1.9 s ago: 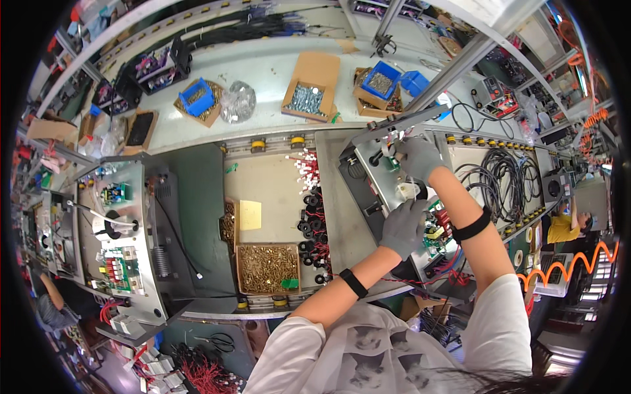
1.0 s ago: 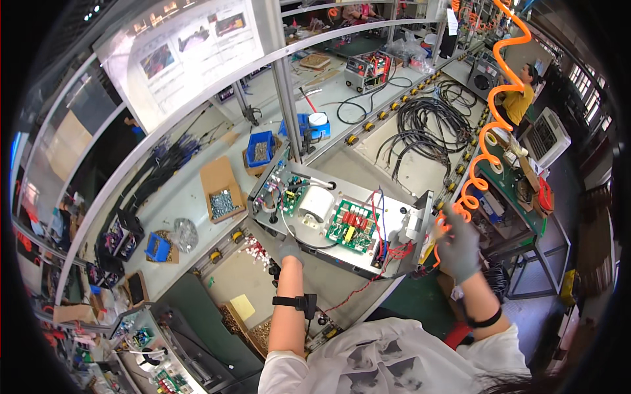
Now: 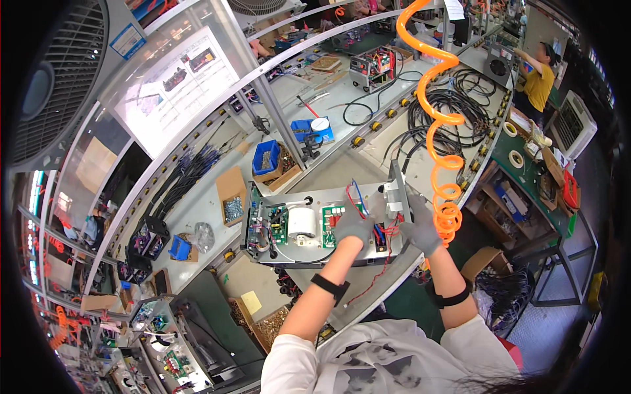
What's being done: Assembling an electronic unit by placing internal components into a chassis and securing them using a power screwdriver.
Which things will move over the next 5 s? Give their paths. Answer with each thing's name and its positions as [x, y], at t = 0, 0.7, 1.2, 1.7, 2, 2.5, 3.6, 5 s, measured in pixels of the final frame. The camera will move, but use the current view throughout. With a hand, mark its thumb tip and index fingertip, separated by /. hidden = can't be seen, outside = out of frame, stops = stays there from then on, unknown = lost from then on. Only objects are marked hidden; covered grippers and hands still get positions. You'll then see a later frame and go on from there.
red and grey pneumatic screwdriver: hidden hidden hidden [370, 303] [355, 327] [356, 315] [354, 330] [363, 342]
red wire: [353, 202] [344, 255] [344, 248] stops
left hand: [369, 214]/[343, 199] [342, 272]/[340, 266] [338, 301]/[335, 294] [359, 324]/[356, 303] [336, 335]/[338, 324] [259, 310]/[258, 305] [253, 313]/[253, 312] [310, 318]/[323, 317]
right hand: [403, 225]/[407, 191] [442, 280]/[449, 268] [435, 265]/[432, 265] [396, 280]/[392, 280] [357, 331]/[343, 310] [367, 335]/[370, 321] [359, 350]/[367, 335] [367, 367]/[374, 348]

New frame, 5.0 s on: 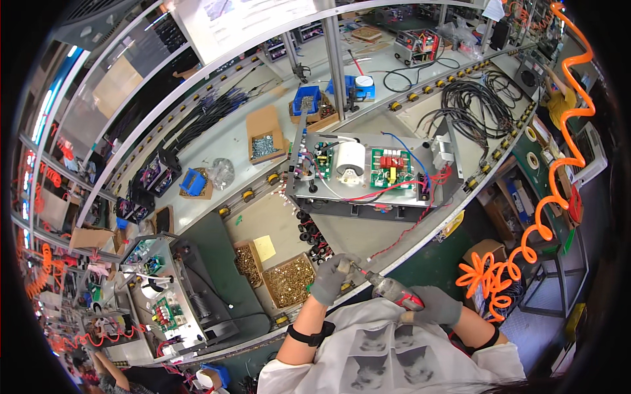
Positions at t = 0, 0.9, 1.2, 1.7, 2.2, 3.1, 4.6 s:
red and grey pneumatic screwdriver: [398, 293] [401, 291] [401, 288] [403, 290] [400, 292] [396, 278] [358, 231]
red wire: [389, 189] [389, 189] [389, 189] [389, 189] [389, 189] [389, 197] [389, 176]
left hand: [347, 260]/[357, 262] [357, 256]/[359, 261] [358, 250]/[363, 255] [362, 257]/[364, 256] [360, 255]/[363, 249] [342, 222]/[343, 220] [348, 186]/[343, 179]
right hand: [402, 320]/[407, 301] [405, 317]/[408, 308] [402, 313]/[409, 299] [402, 314]/[410, 295] [397, 314]/[405, 299] [389, 301]/[400, 288] [349, 234]/[350, 236]

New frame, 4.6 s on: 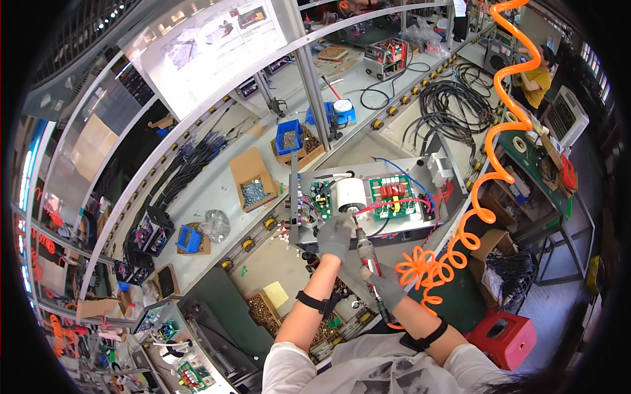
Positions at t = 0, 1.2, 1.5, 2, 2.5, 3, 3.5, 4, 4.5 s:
red and grey pneumatic screwdriver: [371, 264] [373, 265] [371, 264] [364, 270] [363, 267] [361, 264] [396, 297] [402, 303] [405, 303]
left hand: [351, 221]/[344, 214] [366, 212]/[358, 177] [365, 210]/[359, 177] [368, 212]/[359, 178] [370, 212]/[361, 176] [333, 231]/[335, 220] [343, 269]/[346, 264] [344, 277]/[345, 263] [354, 274]/[359, 264]
right hand: [363, 270]/[363, 270] [366, 270]/[365, 271] [366, 268]/[364, 269] [358, 261]/[356, 270] [355, 259]/[356, 267] [350, 265]/[355, 268] [389, 319]/[399, 298] [398, 327]/[409, 302] [401, 326]/[412, 304]

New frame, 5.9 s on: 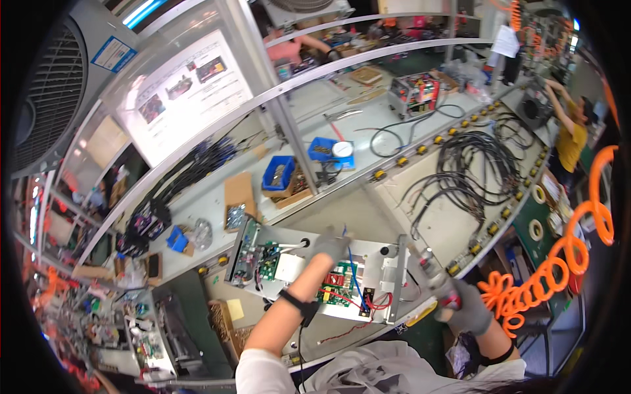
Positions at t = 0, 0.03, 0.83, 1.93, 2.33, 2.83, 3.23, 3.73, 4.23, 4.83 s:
red and grey pneumatic screwdriver: [444, 288] [452, 281] [389, 206] [345, 221] [326, 223] [315, 221] [320, 212] [375, 244] [357, 347] [326, 378]
blue wire: [353, 271] [356, 268] [338, 311] [350, 333] [324, 270] [334, 268] [331, 270] [324, 262] stops
left hand: [349, 242]/[335, 231] [354, 243]/[338, 229] [311, 254]/[311, 259] [330, 269]/[328, 276] [334, 270]/[334, 276] [343, 269]/[338, 272] [344, 275]/[335, 272] [368, 280]/[347, 260] [355, 372]/[365, 344] [269, 339]/[264, 334]
right hand: [433, 319]/[437, 295] [443, 307]/[446, 283] [401, 223]/[392, 199] [355, 233]/[336, 219] [343, 228]/[321, 222] [325, 214]/[308, 219] [330, 213]/[311, 211] [378, 244]/[362, 237] [351, 367]/[352, 344] [322, 379]/[336, 369]

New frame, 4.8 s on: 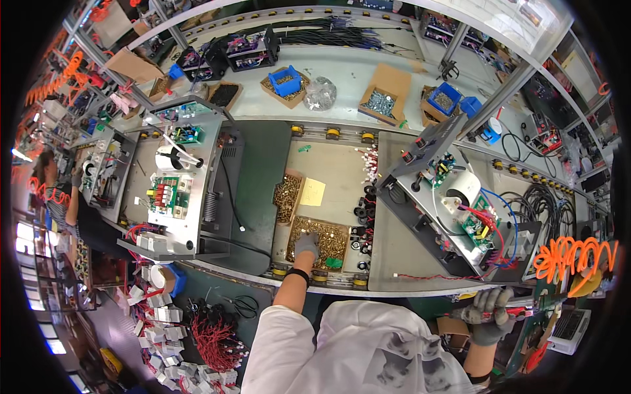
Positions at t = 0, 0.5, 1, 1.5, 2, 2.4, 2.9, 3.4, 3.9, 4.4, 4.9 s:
red and grey pneumatic screwdriver: [491, 314] [509, 303] [521, 299] [540, 290] [537, 276] [548, 264] [541, 242] [532, 229] [522, 227] [514, 218] [514, 217]
red wire: [487, 219] [487, 219] [487, 219] [487, 219] [487, 219] [488, 229] [486, 233] [487, 221] [482, 220] [483, 217] [483, 215]
left hand: [318, 246]/[313, 238] [302, 242]/[301, 237] [391, 254]/[394, 247] [457, 259]/[459, 266] [465, 243]/[466, 252] [473, 214]/[468, 210] [472, 214]/[465, 215] [470, 215]/[469, 212] [468, 215]/[465, 212] [462, 218]/[463, 215] [463, 220]/[465, 214]
right hand: [499, 313]/[500, 306] [503, 307]/[501, 300] [539, 300]/[531, 291] [547, 295]/[539, 288] [546, 283]/[540, 277] [548, 258]/[544, 255] [539, 232]/[535, 232] [520, 217]/[523, 214] [504, 212]/[511, 210] [493, 205]/[502, 198] [491, 202]/[501, 200]

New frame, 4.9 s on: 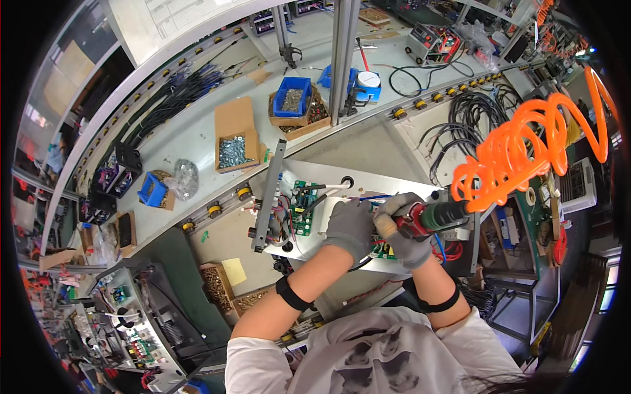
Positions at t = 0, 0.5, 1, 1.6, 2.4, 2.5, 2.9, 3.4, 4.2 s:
red and grey pneumatic screwdriver: [418, 219] [418, 211] [477, 254] [475, 252] [455, 223] [453, 224] [439, 225] [407, 205] [423, 209]
blue wire: [375, 197] [375, 197] [375, 197] [402, 201] [386, 212] [386, 211] [383, 206] [437, 237] [438, 251]
left hand: [366, 233]/[367, 223] [346, 235]/[353, 225] [358, 240]/[358, 231] [377, 220]/[374, 202] [366, 223]/[371, 206] [366, 222]/[371, 205] [368, 214]/[370, 201] [361, 222]/[367, 202] [366, 214]/[364, 195]
right hand: [375, 220]/[387, 209] [382, 217]/[390, 201] [470, 250]/[472, 236] [473, 243]/[472, 231] [433, 214]/[439, 207] [432, 213]/[439, 206] [408, 211]/[413, 204] [375, 207]/[381, 199] [390, 208]/[404, 191]

